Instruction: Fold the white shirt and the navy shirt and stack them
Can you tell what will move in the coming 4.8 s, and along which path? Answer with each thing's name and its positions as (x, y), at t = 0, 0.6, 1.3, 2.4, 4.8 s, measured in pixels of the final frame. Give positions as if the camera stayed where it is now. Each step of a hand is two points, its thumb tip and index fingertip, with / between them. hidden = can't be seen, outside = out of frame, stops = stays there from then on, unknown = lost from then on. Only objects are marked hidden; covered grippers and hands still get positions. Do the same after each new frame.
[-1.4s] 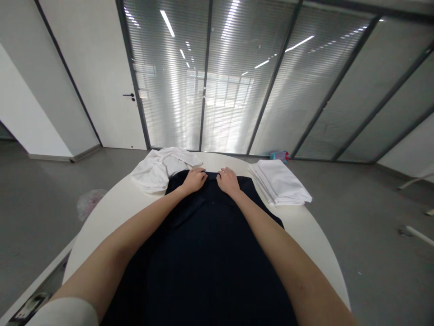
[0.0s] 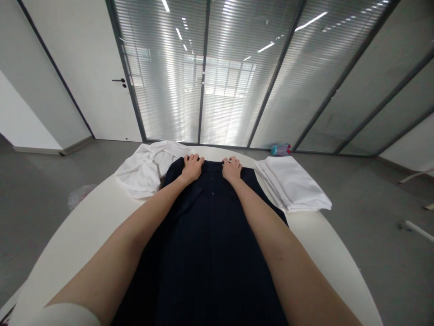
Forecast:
navy shirt: (207, 235) (213, 253) outside outside (187, 269)
left hand: (199, 163)/(203, 161) (211, 193)/(212, 184) outside outside outside
right hand: (225, 164)/(223, 161) (228, 176)/(230, 170) outside unknown

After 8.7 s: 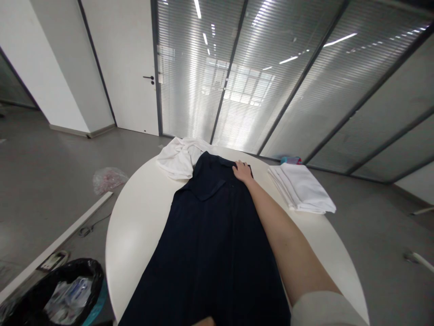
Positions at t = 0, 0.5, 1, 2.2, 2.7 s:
navy shirt: (214, 235) (214, 235) (214, 239) (215, 266) (216, 248)
right hand: (234, 168)/(236, 163) (236, 166)/(235, 165) (240, 171)/(237, 171) (219, 226)/(217, 219) outside

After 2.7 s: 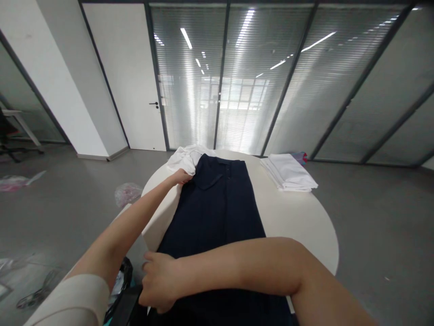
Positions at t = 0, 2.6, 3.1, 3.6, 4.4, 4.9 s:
navy shirt: (216, 219) (224, 220) (226, 219) (229, 226) (233, 218) (239, 206)
left hand: (196, 179)/(191, 180) (224, 165)/(225, 165) (236, 174)/(237, 171) (240, 192)/(244, 185) (235, 267)/(249, 232) (241, 245)/(252, 218)

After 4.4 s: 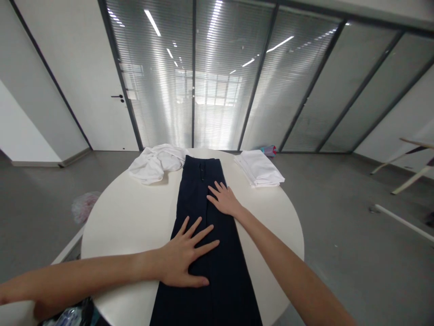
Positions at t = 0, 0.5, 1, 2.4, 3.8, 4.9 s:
navy shirt: (205, 226) (213, 210) (212, 215) (211, 220) (210, 192) (211, 193)
left hand: (206, 288)/(221, 242) (213, 257)/(225, 223) (205, 313)/(236, 281) (169, 260)/(179, 261) (189, 216)/(188, 209) (208, 215)/(209, 197)
right hand: (207, 198)/(209, 187) (213, 188)/(217, 179) (214, 186)/(217, 178) (258, 278)/(247, 278) (240, 219)/(239, 208) (217, 211)/(219, 196)

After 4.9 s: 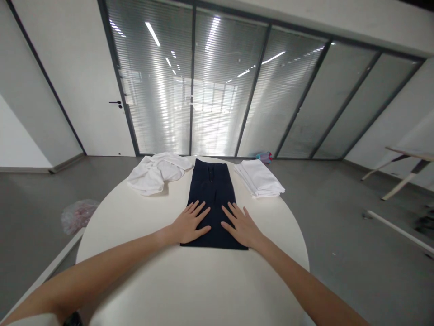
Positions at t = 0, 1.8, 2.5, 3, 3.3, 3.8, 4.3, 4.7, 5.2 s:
navy shirt: (213, 205) (212, 213) (212, 215) (213, 215) (213, 216) (213, 216) (213, 219) (212, 217) (213, 215)
right hand: (219, 224)/(221, 207) (219, 175)/(218, 171) (232, 168)/(231, 167) (232, 188)/(234, 180) (233, 192)/(232, 183) (233, 196)/(232, 192) (212, 189)/(213, 182) (226, 185)/(231, 179) (225, 183)/(231, 173)

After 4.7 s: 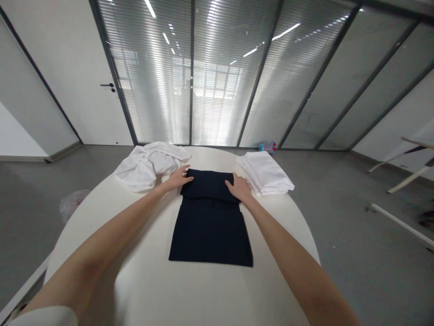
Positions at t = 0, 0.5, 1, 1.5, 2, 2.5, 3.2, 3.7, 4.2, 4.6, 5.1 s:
navy shirt: (211, 216) (211, 214) (212, 213) (210, 231) (209, 236) (214, 230) (218, 224) (276, 147) (272, 166) stops
crumpled white shirt: (149, 165) (149, 165) (149, 165) (149, 165) (149, 165) (149, 165) (149, 165) (149, 165) (149, 165) (149, 165) (163, 173)
left hand: (194, 177)/(190, 166) (193, 177)/(193, 170) (185, 189)/(187, 183) (172, 241)/(183, 238) (214, 225)/(219, 211) (219, 243)/(223, 221) (189, 227)/(204, 227) (248, 138)/(252, 141) (243, 167)/(252, 165) (166, 174)/(165, 163) (179, 202)/(182, 189)
right hand: (226, 181)/(233, 173) (225, 177)/(233, 166) (242, 186)/(242, 178) (252, 243)/(242, 238) (220, 207)/(211, 197) (223, 206)/(224, 198) (235, 209)/(230, 205) (291, 154)/(292, 147) (288, 169)/(293, 162) (214, 174)/(210, 174) (194, 185)/(195, 182)

